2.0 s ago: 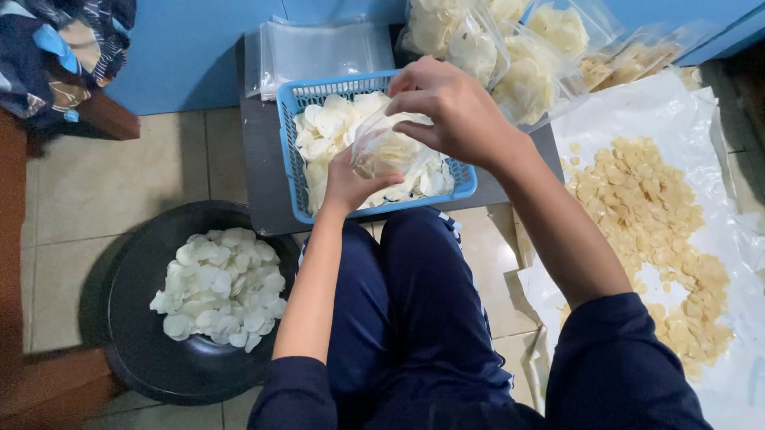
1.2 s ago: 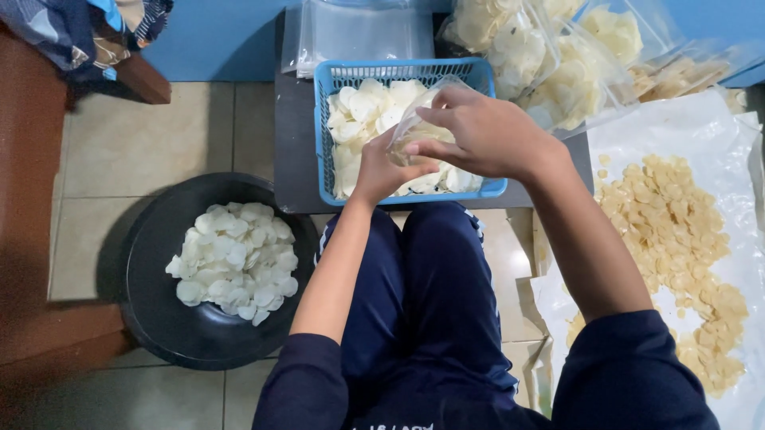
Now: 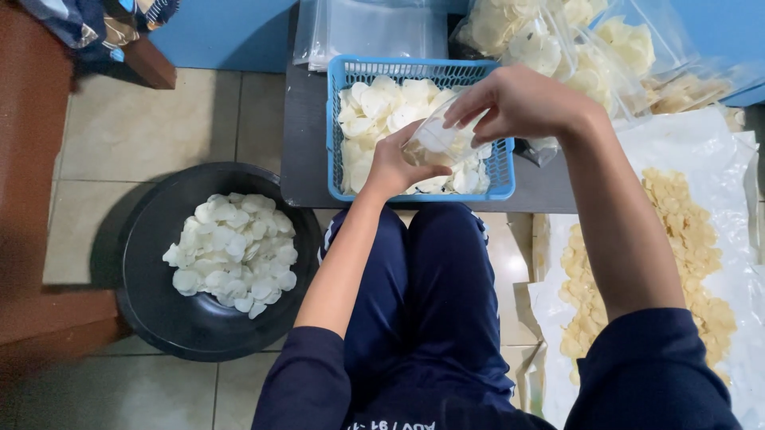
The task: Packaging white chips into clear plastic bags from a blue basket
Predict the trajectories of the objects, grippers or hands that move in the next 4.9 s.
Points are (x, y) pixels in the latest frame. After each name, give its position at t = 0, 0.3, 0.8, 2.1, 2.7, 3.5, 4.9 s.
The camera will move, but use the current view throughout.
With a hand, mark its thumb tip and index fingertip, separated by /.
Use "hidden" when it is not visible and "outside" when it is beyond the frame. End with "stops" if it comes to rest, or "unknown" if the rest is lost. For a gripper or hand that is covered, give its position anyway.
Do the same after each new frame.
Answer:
clear plastic bag of white chips: (438, 139) (437, 139) (440, 142) (437, 123) (435, 119) (444, 121) (443, 142)
left hand: (450, 175)/(434, 126) (449, 173)/(432, 123) (450, 175)/(432, 123) (450, 159)/(422, 109) (449, 153)/(419, 106) (448, 164)/(430, 116) (455, 177)/(441, 124)
right hand: (481, 143)/(451, 119) (458, 114)/(458, 118) (458, 115)/(473, 127) (447, 193)/(458, 152) (447, 186)/(455, 153) (496, 123)/(498, 113) (489, 153)/(456, 128)

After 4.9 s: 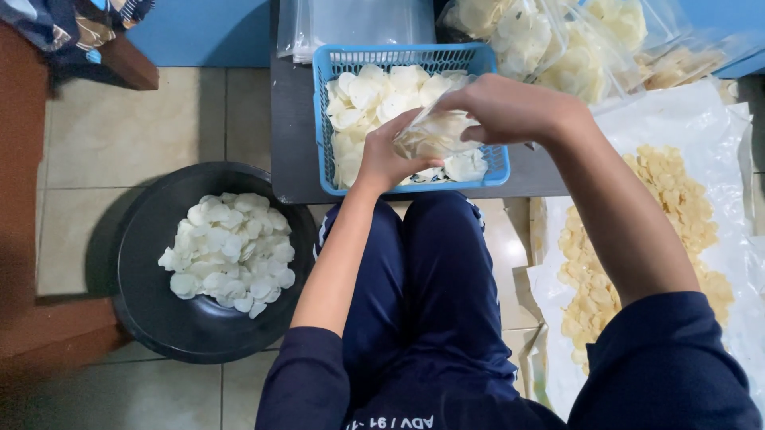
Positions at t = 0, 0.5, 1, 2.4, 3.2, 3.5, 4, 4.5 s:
clear plastic bag of white chips: (430, 131) (429, 127) (428, 129) (432, 122) (444, 136) (441, 138) (435, 143) (441, 148)
left hand: (444, 166)/(428, 112) (436, 164)/(422, 110) (439, 163)/(426, 110) (432, 154)/(416, 123) (444, 167)/(428, 124) (444, 167)/(428, 128) (447, 168)/(437, 127) (447, 172)/(441, 121)
right hand: (477, 140)/(442, 116) (464, 106)/(459, 103) (462, 120)/(424, 119) (458, 136)/(492, 32) (440, 179)/(448, 100) (434, 165)/(445, 118) (472, 140)/(462, 140) (471, 148)/(459, 143)

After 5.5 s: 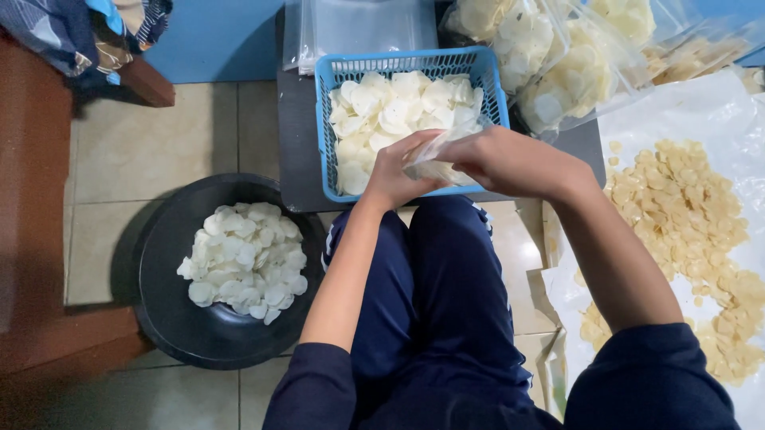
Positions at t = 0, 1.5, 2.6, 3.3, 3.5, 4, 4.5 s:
clear plastic bag of white chips: (438, 158) (424, 127) (429, 147) (375, 111) (382, 113) (389, 116) (382, 114)
left hand: (450, 184)/(444, 135) (437, 161)/(412, 110) (450, 171)/(428, 117) (415, 128)/(356, 97) (418, 131)/(362, 100) (417, 135)/(370, 101) (410, 134)/(364, 102)
right hand: (462, 168)/(448, 170) (518, 94)/(514, 84) (429, 157)/(450, 127) (420, 161)/(427, 162) (397, 183)/(408, 167) (459, 140)/(460, 141) (414, 181)/(411, 152)

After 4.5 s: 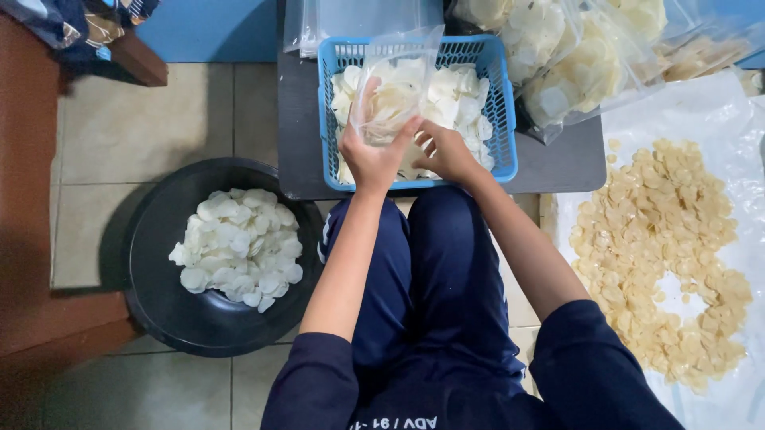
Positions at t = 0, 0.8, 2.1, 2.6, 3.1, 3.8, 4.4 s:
clear plastic bag of white chips: (392, 96) (431, 126) (444, 135) (447, 135) stops
left hand: (419, 117)/(374, 82) (451, 154)/(429, 99) (457, 167)/(432, 103) (456, 167)/(437, 109) (455, 170)/(442, 113) (453, 174)/(435, 109) (451, 181)/(441, 113)
right hand: (417, 168)/(415, 138) (458, 122)/(450, 112) (462, 121)/(453, 119) (454, 103)/(473, 111) (464, 131)/(459, 130) (462, 115)/(478, 124) (449, 124)/(449, 110)

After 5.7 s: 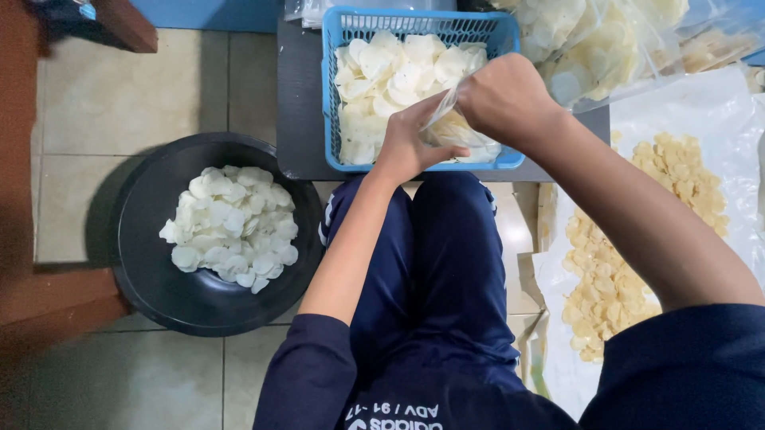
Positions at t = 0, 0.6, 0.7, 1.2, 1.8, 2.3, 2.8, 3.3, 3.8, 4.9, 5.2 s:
clear plastic bag of white chips: (457, 127) (453, 114) (451, 115) (444, 108) (455, 91) (454, 94) (457, 101) (457, 102) (457, 99) (451, 95) (455, 93)
left hand: (471, 158)/(455, 94) (464, 153)/(457, 88) (456, 153)/(447, 95) (449, 125)/(445, 77) (470, 92)/(458, 59) (481, 102)/(463, 60) (477, 81)/(468, 68) (476, 81)/(468, 67) (470, 78)/(464, 71) (454, 76)/(447, 69) (461, 72)/(453, 67)
right hand: (476, 90)/(488, 101) (475, 159)/(504, 52) (457, 162)/(466, 81) (441, 113)/(457, 80) (463, 85)/(470, 64) (469, 88)/(477, 81) (470, 90)/(477, 85) (474, 86)/(480, 83) (473, 84)/(477, 84) (486, 72)/(494, 92) (485, 59)/(485, 70)

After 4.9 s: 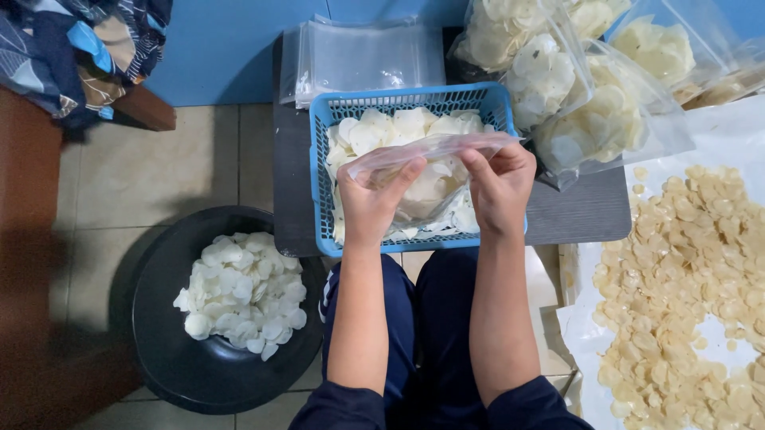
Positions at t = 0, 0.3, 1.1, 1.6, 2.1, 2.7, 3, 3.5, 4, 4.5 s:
left hand: (424, 164)/(417, 156) (431, 159)/(423, 153) (422, 149)/(418, 147) (400, 142)/(416, 141) (431, 152)/(402, 170) (441, 166)/(413, 157) (436, 162)/(413, 155) (414, 152)/(388, 148) (377, 137)/(407, 143) (365, 126)/(367, 97)
right hand: (460, 152)/(474, 169) (455, 144)/(459, 152) (463, 140)/(494, 148) (462, 141)/(492, 147) (450, 148)/(485, 149) (435, 165)/(467, 140) (438, 162)/(461, 148) (440, 153)/(459, 152) (471, 139)/(483, 152) (406, 179)/(431, 133)

